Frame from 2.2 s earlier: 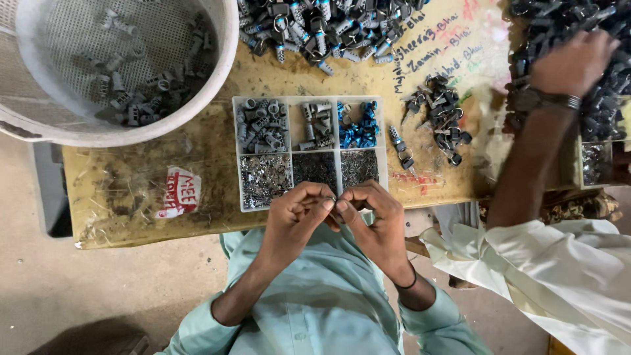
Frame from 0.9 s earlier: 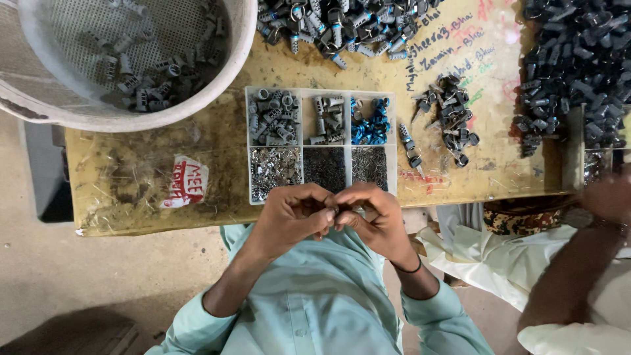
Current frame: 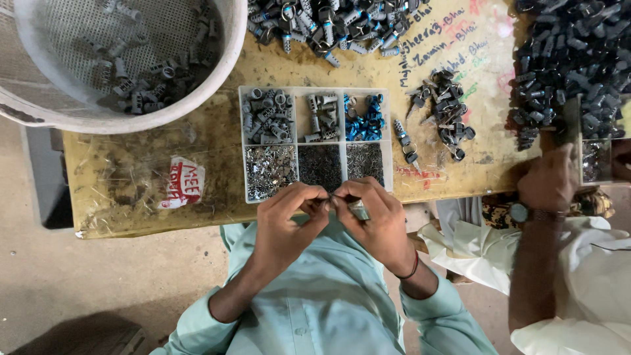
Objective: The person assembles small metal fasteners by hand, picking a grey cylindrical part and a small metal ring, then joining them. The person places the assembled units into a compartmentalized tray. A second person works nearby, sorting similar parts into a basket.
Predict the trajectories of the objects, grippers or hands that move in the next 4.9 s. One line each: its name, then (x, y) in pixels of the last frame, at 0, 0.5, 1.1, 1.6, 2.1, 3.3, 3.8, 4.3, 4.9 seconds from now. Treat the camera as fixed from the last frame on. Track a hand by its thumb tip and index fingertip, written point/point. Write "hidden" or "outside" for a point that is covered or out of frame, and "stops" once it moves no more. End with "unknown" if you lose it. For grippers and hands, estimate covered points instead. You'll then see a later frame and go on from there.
grey lock cylinder: hidden hidden hidden hidden (329, 126) (294, 207) (282, 213) (332, 204) (335, 201)
left hand: (326, 207)/(324, 195) (327, 202)/(330, 198) (328, 204)/(328, 199) (325, 211)/(331, 208) (321, 193)/(323, 192) (275, 209)/(276, 206) (266, 220)/(267, 216) (319, 207)/(313, 209) (328, 204)/(323, 208)
right hand: (337, 201)/(344, 190) (340, 206)/(345, 198) (339, 203)/(343, 200) (339, 202)/(337, 193) (336, 132)/(341, 120) (329, 222)/(308, 198) (324, 232)/(299, 213) (347, 206)/(332, 197) (348, 202)/(341, 192)

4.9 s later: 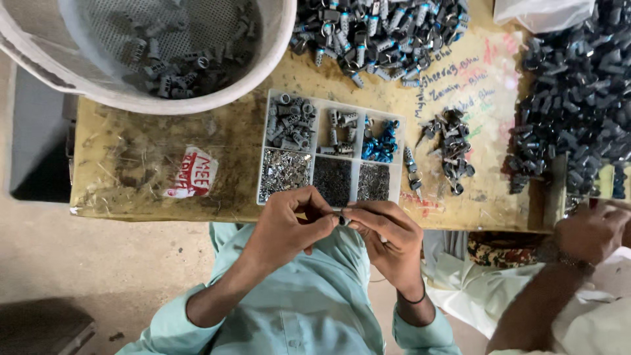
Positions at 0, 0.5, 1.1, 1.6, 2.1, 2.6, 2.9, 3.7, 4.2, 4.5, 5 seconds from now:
black keys with attached lock cylinder: (411, 170) (411, 170) (411, 170) (411, 170) (411, 170) (413, 184) (381, 215) (339, 198) hidden hidden hidden
grey lock cylinder: (342, 217) (345, 214) (331, 216) (337, 215) (334, 222) (336, 220) (344, 222) (330, 212) hidden hidden hidden
blue lock cap: hidden hidden (368, 123) (341, 214) (338, 223) (342, 222) (350, 223) (335, 213) hidden hidden hidden
left hand: (335, 219)/(328, 222) (342, 226)/(343, 209) (324, 223)/(332, 216) (317, 230)/(337, 220) (332, 229)/(344, 212) (338, 226)/(346, 210) (342, 228)/(346, 214) (331, 221)/(329, 209) (292, 198)/(289, 195) (279, 196)/(282, 183) (285, 201)/(282, 183)
right hand: (353, 219)/(350, 209) (340, 229)/(347, 211) (375, 126)/(376, 119) (347, 216)/(342, 208) (344, 226)/(347, 204) (408, 190)/(425, 178) (369, 219)/(398, 217) (330, 239)/(350, 206) (379, 176)/(402, 154) (334, 203)/(330, 176) (326, 193)/(327, 180)

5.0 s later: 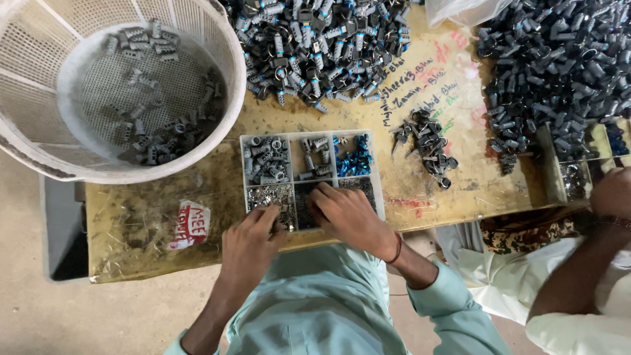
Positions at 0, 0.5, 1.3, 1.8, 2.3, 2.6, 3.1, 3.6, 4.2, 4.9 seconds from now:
small metal plate with spring: hidden (308, 218) (318, 215) (319, 220) (321, 223) (316, 220) (327, 224) (321, 219) (326, 221) (334, 223)
left hand: (281, 230)/(275, 214) (304, 222)/(304, 215) (310, 219)/(315, 209) (313, 225)/(316, 215) (316, 227)/(320, 218) (308, 224)/(312, 215) (321, 229)/(323, 224) (317, 221)/(320, 217) (324, 225)/(325, 220) (330, 223)/(335, 220)
right hand: (318, 215)/(316, 203) (326, 215)/(324, 215) (328, 216)/(323, 218) (328, 220)/(325, 223) (328, 223)/(323, 226) (330, 220)/(323, 212) (332, 225)/(333, 202) (359, 206)/(362, 196) (359, 213)/(360, 207) (340, 230)/(342, 225)

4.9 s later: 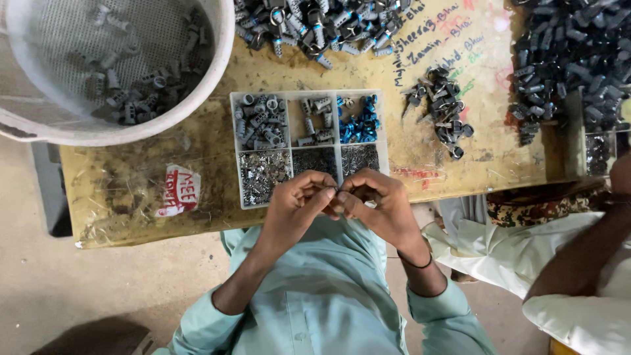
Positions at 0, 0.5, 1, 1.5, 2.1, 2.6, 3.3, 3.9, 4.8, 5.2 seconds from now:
grey lock cylinder: hidden hidden hidden hidden hidden hidden hidden (332, 199) (321, 210) (327, 200)
small metal plate with spring: (335, 191) (332, 205) (321, 246) (289, 191) (298, 196) (298, 195) (300, 194) (318, 209) hidden hidden
left hand: (330, 191)/(337, 188) (325, 207)/(330, 201) (319, 248)/(323, 247) (287, 194)/(293, 193) (295, 198)/(296, 197) (295, 197)/(297, 195) (295, 196)/(297, 195) (312, 211)/(314, 208) (313, 215)/(308, 217) (322, 210)/(315, 197)
right hand: (341, 199)/(344, 194) (337, 212)/(341, 207) (330, 253)/(328, 242) (347, 195)/(342, 187) (331, 188)/(333, 181) (356, 182)/(347, 166) (336, 134)/(331, 126) (331, 207)/(326, 186) (329, 214)/(317, 202) (326, 210)/(323, 189)

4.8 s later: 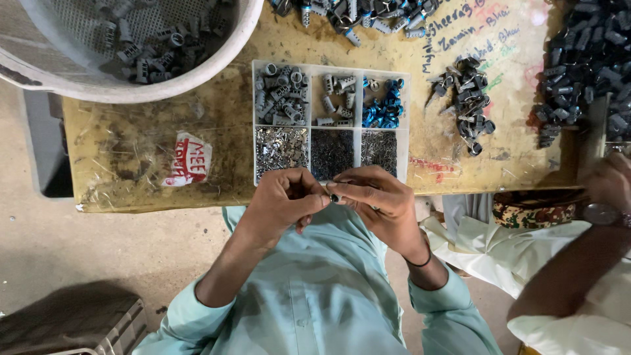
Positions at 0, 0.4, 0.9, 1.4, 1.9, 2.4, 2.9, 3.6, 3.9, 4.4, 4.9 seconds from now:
grey lock cylinder: (334, 194) (343, 185) (339, 195) (340, 185) (342, 192) (314, 165) (343, 184) (343, 211) (440, 128) (422, 121) (422, 121)
blue lock cap: hidden hidden hidden (346, 184) (333, 174) (320, 164) (349, 184) (349, 210) (442, 124) (424, 130) (424, 130)
black-headed keys on a ring: hidden hidden hidden hidden hidden (459, 79) (375, 178) (419, 150) (438, 138) (429, 149) (429, 149)
left hand: (325, 199)/(319, 201) (337, 195)/(331, 181) (334, 195)/(337, 186) (322, 204)/(337, 191) (335, 206)/(339, 188) (314, 169)/(320, 154) (340, 191)/(347, 173) (339, 218)/(346, 200) (301, 172)/(300, 155) (271, 172)/(277, 153) (290, 164)/(288, 151)
right hand: (342, 199)/(333, 186) (339, 195)/(341, 173) (381, 82)/(384, 78) (350, 182)/(348, 177) (341, 199)/(349, 184) (450, 92)/(446, 82) (371, 183)/(372, 158) (358, 217)/(344, 184) (428, 142)/(447, 113) (336, 174)/(328, 144) (332, 160)/(327, 149)

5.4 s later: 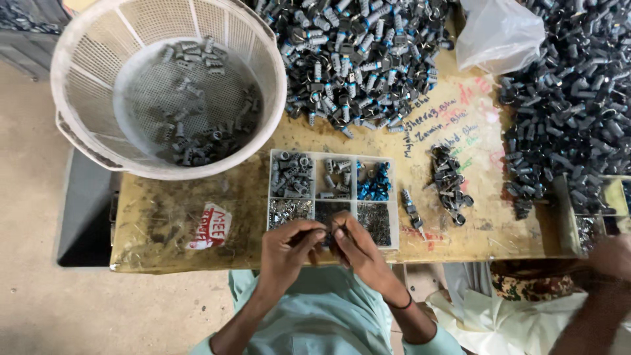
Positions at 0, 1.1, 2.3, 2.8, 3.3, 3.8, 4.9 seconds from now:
small metal plate with spring: (326, 231) (330, 234) (334, 225) (338, 229) (343, 231) (337, 239) (329, 231)
left hand: (321, 234)/(323, 228) (328, 238)/(330, 234) (329, 226)/(334, 225) (331, 231)/(337, 231) (337, 234)/(340, 231) (334, 243)/(337, 241) (320, 232)/(324, 232)
right hand: (338, 231)/(330, 232) (345, 228)/(338, 222) (342, 237)/(346, 228) (346, 238)/(346, 234) (351, 238)/(349, 233) (353, 248)/(342, 238) (339, 231)/(335, 220)

